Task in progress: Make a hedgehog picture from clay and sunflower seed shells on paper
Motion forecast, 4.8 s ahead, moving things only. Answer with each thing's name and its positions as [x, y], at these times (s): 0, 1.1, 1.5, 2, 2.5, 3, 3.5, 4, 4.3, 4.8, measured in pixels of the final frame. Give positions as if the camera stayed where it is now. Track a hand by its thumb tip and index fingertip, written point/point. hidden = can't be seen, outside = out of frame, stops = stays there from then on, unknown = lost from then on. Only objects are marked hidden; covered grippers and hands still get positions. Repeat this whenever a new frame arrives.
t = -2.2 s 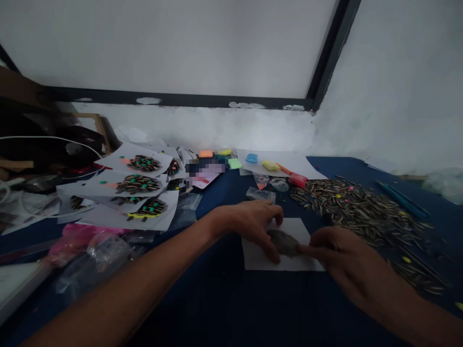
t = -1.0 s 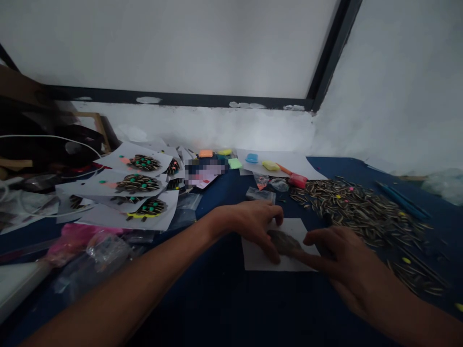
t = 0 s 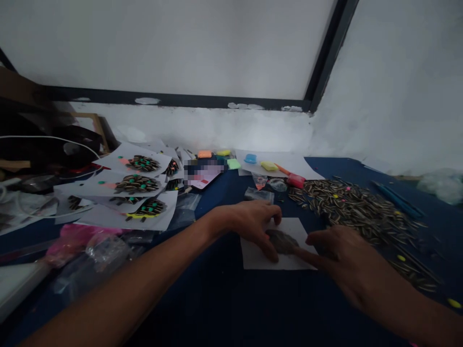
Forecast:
right hand: [322, 257]/[290, 246] [293, 252]/[272, 239] [292, 246]/[276, 240] [286, 245]/[272, 238] [286, 243]/[271, 234] [299, 259]/[278, 240] [300, 250]/[282, 237] [293, 255]/[272, 235] [296, 250]/[276, 236] [300, 253]/[280, 236]

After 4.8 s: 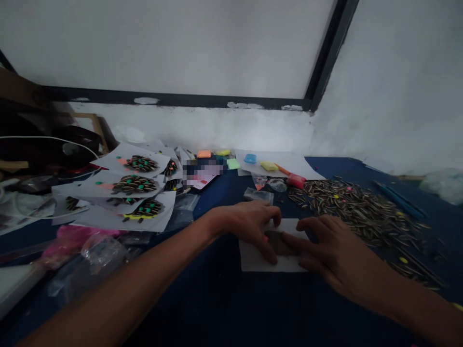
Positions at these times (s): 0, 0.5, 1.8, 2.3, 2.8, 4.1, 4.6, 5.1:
right hand: [299, 255]/[279, 238] [310, 261]/[291, 239] [303, 273]/[282, 246] [305, 267]/[289, 249] [308, 268]/[292, 251] [301, 272]/[276, 245] [293, 280]/[270, 249] [292, 275]/[272, 242]

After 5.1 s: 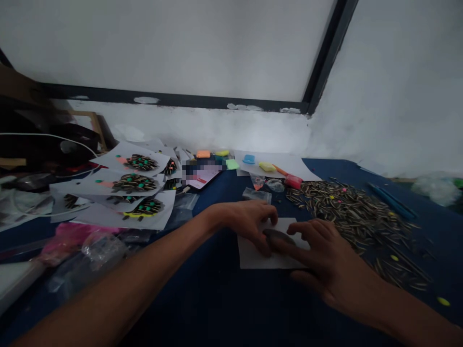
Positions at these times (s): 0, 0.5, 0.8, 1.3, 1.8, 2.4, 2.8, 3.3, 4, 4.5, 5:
right hand: [288, 271]/[270, 240] [299, 265]/[282, 242] [295, 273]/[274, 245] [301, 265]/[286, 242] [296, 270]/[277, 244] [298, 278]/[278, 256] [303, 272]/[285, 253] [312, 261]/[299, 248] [308, 273]/[289, 250] [306, 273]/[285, 253] [297, 277]/[275, 241]

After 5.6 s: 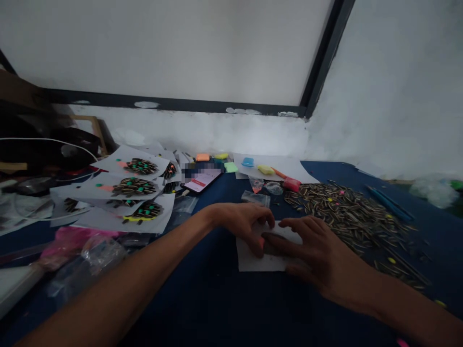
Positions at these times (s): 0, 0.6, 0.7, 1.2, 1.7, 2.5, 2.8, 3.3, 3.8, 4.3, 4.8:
left hand: [263, 260]/[275, 229] [263, 258]/[274, 229] [263, 259]/[275, 229] [261, 258]/[274, 229] [262, 258]/[273, 230] [261, 257]/[274, 229] [261, 257]/[274, 229] [262, 257]/[274, 229] [257, 222]/[270, 223] [265, 213]/[272, 216] [265, 212]/[271, 214]
right hand: [286, 262]/[265, 239] [280, 275]/[263, 248] [282, 271]/[264, 243] [286, 257]/[271, 235] [281, 253]/[262, 231] [296, 258]/[281, 236] [299, 270]/[283, 239] [296, 264]/[280, 237] [295, 255]/[280, 228] [310, 254]/[291, 235] [307, 277]/[288, 240]

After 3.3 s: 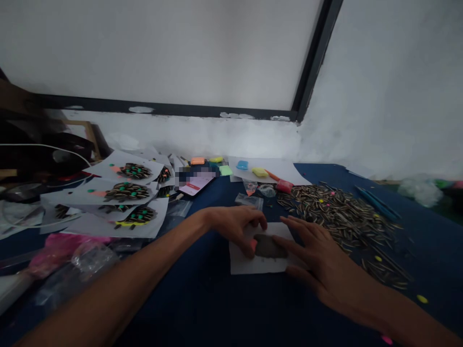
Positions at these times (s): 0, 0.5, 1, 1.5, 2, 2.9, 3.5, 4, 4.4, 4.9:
small clear plastic bag: [250, 200] [250, 200] [250, 200] [250, 200] [250, 200] [252, 203] [252, 207] [251, 202] [256, 201] [246, 190]
left hand: [254, 258]/[267, 230] [249, 224]/[263, 225] [258, 215]/[265, 217] [258, 214]/[264, 216] [258, 214]/[264, 216] [242, 203]/[252, 200] [243, 208]/[247, 211] [241, 205]/[249, 199] [250, 213]/[260, 215] [246, 204]/[254, 200]
right hand: [287, 265]/[272, 238] [286, 255]/[272, 230] [300, 254]/[283, 236] [297, 277]/[279, 240] [274, 267]/[258, 240] [292, 211]/[290, 221] [297, 208]/[298, 217] [295, 213]/[292, 219] [285, 228]/[281, 236] [285, 225]/[279, 232]

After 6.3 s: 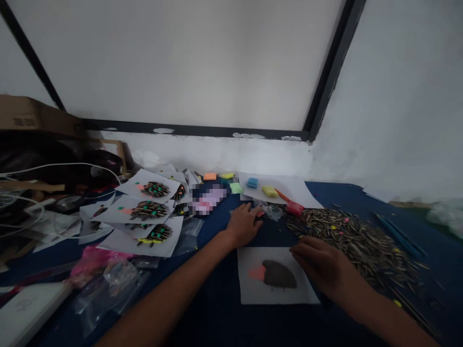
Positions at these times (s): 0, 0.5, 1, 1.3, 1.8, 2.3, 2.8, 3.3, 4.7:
light green clay packet: [236, 188] [236, 188] [236, 188] [234, 185] [251, 197] [285, 220] [294, 236] [291, 226] [276, 226]
left hand: [261, 222]/[263, 209] [251, 206]/[249, 197] [245, 198]/[244, 194] [242, 198]/[243, 184] [243, 198]/[247, 189] [273, 220]/[278, 220] [294, 237]/[294, 232] [254, 201]/[253, 191] [236, 191]/[240, 182]
right hand: [296, 253]/[290, 260] [297, 254]/[291, 260] [296, 254]/[289, 260] [297, 255]/[289, 260] [297, 256]/[289, 261] [299, 245]/[293, 229] [305, 239]/[304, 248] [306, 233]/[306, 241] [301, 240]/[292, 241]

